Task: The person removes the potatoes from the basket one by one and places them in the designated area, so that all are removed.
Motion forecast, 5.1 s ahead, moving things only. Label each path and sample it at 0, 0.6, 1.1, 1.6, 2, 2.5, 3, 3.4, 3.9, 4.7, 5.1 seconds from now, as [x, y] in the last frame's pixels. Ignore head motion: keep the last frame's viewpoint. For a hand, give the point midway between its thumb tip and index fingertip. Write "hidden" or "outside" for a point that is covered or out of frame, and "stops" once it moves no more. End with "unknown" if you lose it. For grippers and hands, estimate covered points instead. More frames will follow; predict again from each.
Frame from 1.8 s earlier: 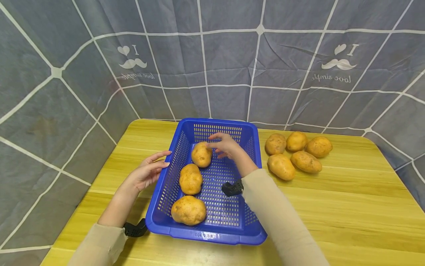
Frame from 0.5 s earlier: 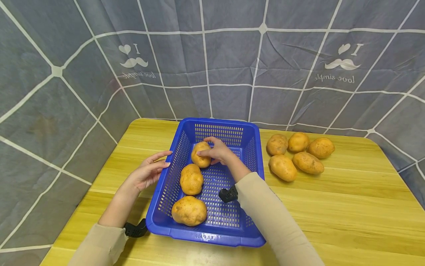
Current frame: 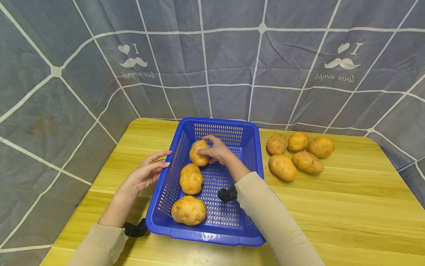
yellow potato: [200, 153] [197, 148] [196, 146] [199, 145] [205, 145] [218, 145] [231, 148] [245, 151] [264, 153] [292, 153] [304, 154]
right hand: [197, 145] [195, 140] [195, 137] [199, 136] [205, 135] [218, 135] [232, 138] [247, 141] [267, 143] [296, 144] [310, 146]

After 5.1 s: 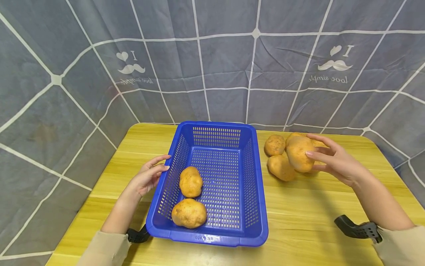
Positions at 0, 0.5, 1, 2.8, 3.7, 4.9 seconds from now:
yellow potato: [301, 154] [318, 152] [330, 153] hidden [331, 165] [331, 163]
right hand: [306, 146] [324, 146] [336, 150] unknown

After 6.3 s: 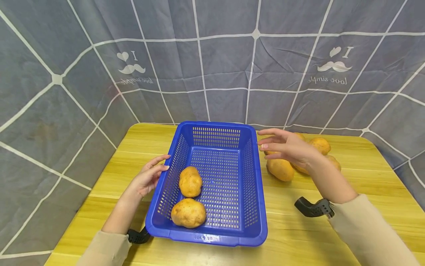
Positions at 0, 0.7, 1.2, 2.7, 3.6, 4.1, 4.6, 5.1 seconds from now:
yellow potato: [190, 182] [190, 182] [190, 182] [190, 182] [189, 174] [191, 169] [194, 161] [204, 159]
right hand: [258, 141] [217, 143] [191, 158] [185, 176] [186, 167] [189, 160] [192, 153] [205, 150]

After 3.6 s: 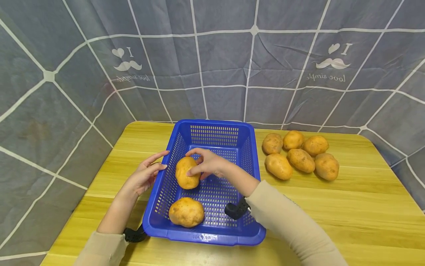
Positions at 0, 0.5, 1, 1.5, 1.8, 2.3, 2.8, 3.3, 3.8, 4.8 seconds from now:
yellow potato: [187, 173] [189, 167] [192, 160] [202, 157] [214, 154] [234, 153] [255, 154] [274, 160] [286, 169] [288, 185]
right hand: [184, 166] [186, 159] [190, 151] [203, 148] [215, 145] [236, 145] [257, 146] [277, 152] [289, 161] [290, 177]

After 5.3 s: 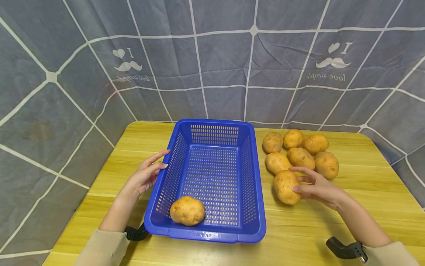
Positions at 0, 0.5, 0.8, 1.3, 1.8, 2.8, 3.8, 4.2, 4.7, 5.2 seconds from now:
right hand: [290, 179] [289, 182] [289, 183] [288, 184] [288, 185] [295, 179] [284, 160] [273, 157] [257, 155] [235, 150]

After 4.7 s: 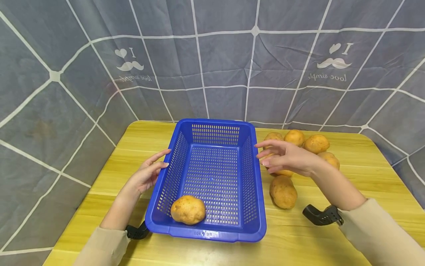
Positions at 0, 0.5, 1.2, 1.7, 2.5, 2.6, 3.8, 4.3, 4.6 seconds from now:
yellow potato: [188, 210] [188, 210] [188, 210] [188, 210] [188, 210] [189, 209] [186, 208] [187, 200] [191, 192]
right hand: [257, 155] [236, 150] [197, 160] [182, 176] [181, 200] [181, 203] [179, 203] [182, 194] [187, 186]

